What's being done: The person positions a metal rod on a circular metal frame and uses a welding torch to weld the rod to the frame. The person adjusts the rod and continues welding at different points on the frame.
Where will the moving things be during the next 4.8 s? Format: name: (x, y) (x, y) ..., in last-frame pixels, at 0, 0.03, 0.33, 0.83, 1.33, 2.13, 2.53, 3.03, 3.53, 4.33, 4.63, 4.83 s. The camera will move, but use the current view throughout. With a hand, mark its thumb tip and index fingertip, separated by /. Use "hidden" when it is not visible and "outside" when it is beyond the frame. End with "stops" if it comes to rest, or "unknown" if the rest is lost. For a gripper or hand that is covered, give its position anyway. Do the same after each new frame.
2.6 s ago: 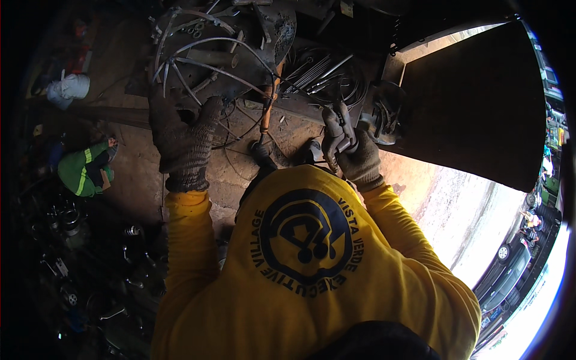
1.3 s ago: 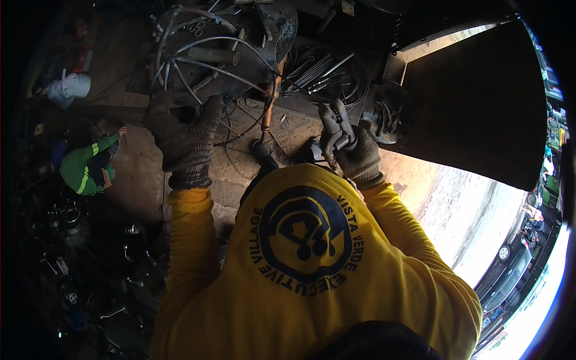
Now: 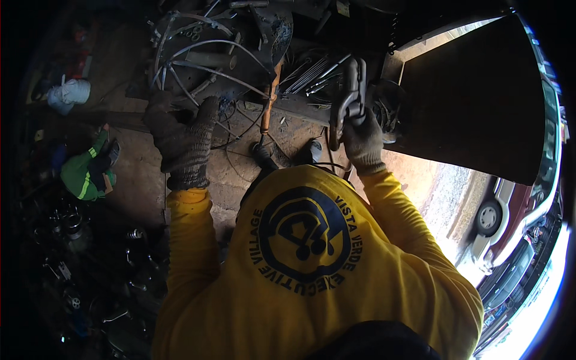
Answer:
welding electrode holder: (349, 101) (350, 97) (337, 73) (334, 71) (336, 71) (336, 69) (340, 67) (345, 65) (334, 70) (348, 75) stops
left hand: (214, 99)/(183, 89) (214, 100)/(182, 89) (218, 101)/(175, 89) (217, 102)/(169, 89) (218, 102)/(170, 89) (222, 106)/(172, 92) stops
right hand: (343, 121)/(350, 111) (344, 115)/(350, 109) (332, 92)/(339, 90) (328, 91)/(341, 89) (333, 89)/(345, 88) (333, 87)/(342, 85) (348, 84)/(344, 85) (338, 85)/(347, 81) (326, 91)/(337, 87) (338, 85)/(334, 86) (333, 93)/(331, 87) (337, 90)/(336, 83)

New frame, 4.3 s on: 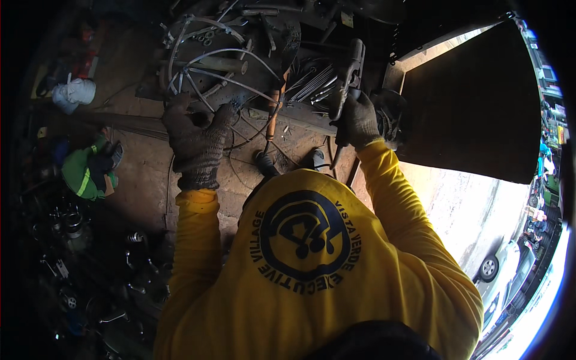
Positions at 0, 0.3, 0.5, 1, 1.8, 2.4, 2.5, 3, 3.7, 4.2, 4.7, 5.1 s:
welding electrode holder: (351, 83) (352, 85) (352, 81) (345, 79) (337, 77) (354, 105) (357, 116) (340, 134) stops
right hand: (341, 92)/(338, 93) (337, 100)/(335, 94) (340, 97)/(340, 90) (336, 97)/(349, 88) (331, 95)/(337, 95) (342, 121)/(353, 109) (343, 133)/(353, 120) (335, 151)/(344, 134) stops

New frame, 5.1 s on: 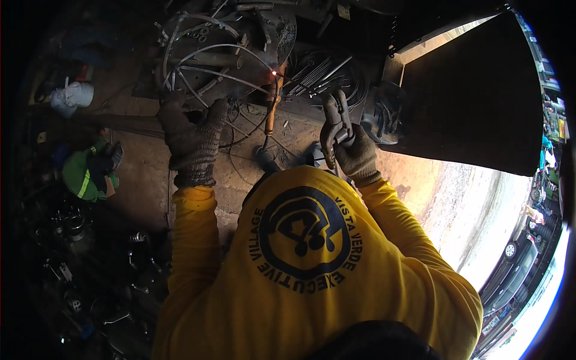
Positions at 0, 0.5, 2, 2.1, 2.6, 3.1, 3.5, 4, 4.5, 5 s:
dome-shaped frame of curved metal rods: (220, 87) (218, 88) (223, 101) (224, 101) (223, 102) (223, 104) (224, 104) stops
left hand: (222, 104)/(183, 92) (225, 106)/(185, 97) (222, 119)/(188, 115) (222, 118)/(189, 114) (222, 117)/(186, 116) (223, 117)/(195, 117) (220, 119)/(199, 119) (217, 122)/(199, 124) (214, 122)/(201, 134) (218, 122)/(197, 128)

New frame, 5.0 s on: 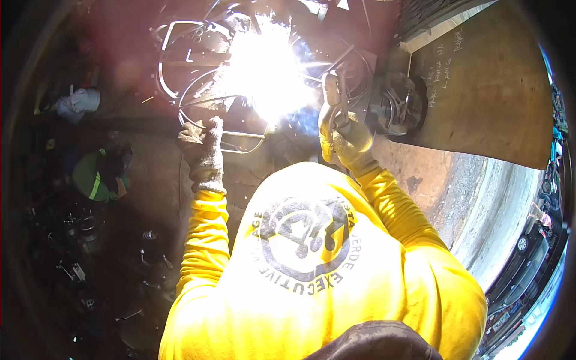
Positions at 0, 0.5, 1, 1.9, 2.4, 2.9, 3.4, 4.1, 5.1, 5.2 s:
welding electrode holder: (334, 111) (337, 111) (335, 111) (337, 110) (334, 111) (333, 112) (331, 111) (347, 108) (371, 105) (371, 105)
dome-shaped frame of curved metal rods: (224, 105) (226, 104) (226, 104) (227, 105) (228, 106) (227, 105) (226, 105) (228, 106) (234, 111) (235, 112)
left hand: (218, 120)/(198, 127) (212, 119)/(202, 130) (211, 121)/(202, 130) (219, 120)/(208, 122) (209, 116)/(205, 120) (206, 116)/(203, 121) (208, 114)/(196, 121) (209, 118)/(207, 118) (222, 132)/(196, 119) (223, 133)/(197, 119)
right hand: (326, 133)/(332, 120) (330, 132)/(336, 121) (329, 132)/(335, 115) (331, 130)/(334, 115) (328, 133)/(333, 117) (327, 132)/(333, 120) (323, 132)/(330, 120) (340, 124)/(346, 113) (363, 119)/(367, 111) (364, 119)/(367, 111)

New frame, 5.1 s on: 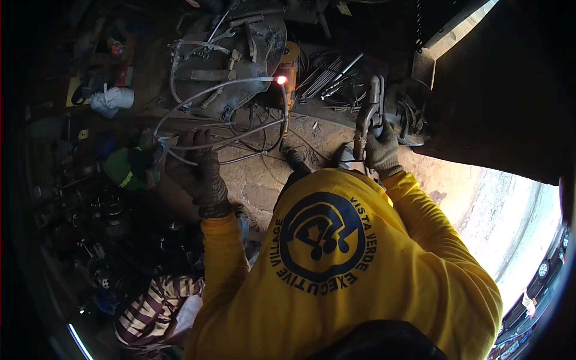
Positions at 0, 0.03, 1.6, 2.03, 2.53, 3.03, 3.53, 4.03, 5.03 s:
welding electrode holder: (370, 113) (370, 113) (340, 138) (340, 128) (331, 117) (327, 117) (326, 118) (323, 116) (328, 118)
dome-shaped frame of curved metal rods: (223, 123) (223, 125) (206, 115) (197, 112) (205, 102) (207, 99) (210, 100) stops
left hand: (210, 142)/(194, 130) (210, 142)/(194, 130) (209, 137)/(194, 133) (210, 134)/(191, 126) (222, 125)/(198, 120) (224, 119)/(205, 115) (226, 125)/(202, 116) (225, 127)/(195, 118) (222, 125)/(203, 116)
right hand: (361, 128)/(367, 119) (362, 128)/(367, 120) (331, 158)/(339, 145) (331, 149)/(340, 131) (327, 137)/(334, 125) (323, 139)/(329, 124) (325, 141)/(329, 125) (324, 138)/(327, 124) (327, 138)/(332, 122)

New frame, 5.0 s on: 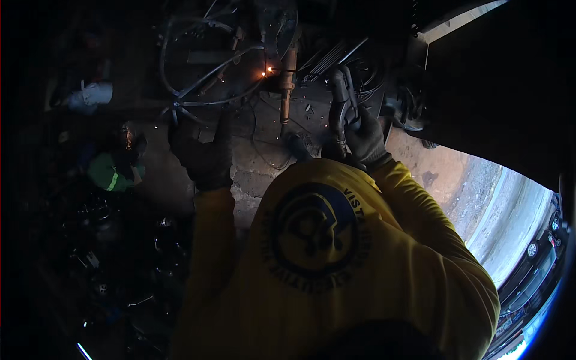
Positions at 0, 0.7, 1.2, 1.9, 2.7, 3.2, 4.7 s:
welding electrode holder: (343, 103) (335, 104) (334, 106) (338, 104) (330, 107) (328, 108) (325, 106)
left hand: (229, 113)/(205, 104) (229, 117)/(198, 110) (225, 119)/(181, 119) (222, 116)/(194, 107) (222, 119)/(192, 110) (218, 116)/(174, 109) (220, 103)/(209, 96)
right hand: (343, 125)/(346, 108) (334, 130)/(337, 114) (331, 131)/(336, 117) (337, 126)/(341, 108) (332, 132)/(334, 114) (327, 133)/(330, 117) (324, 130)/(329, 113)

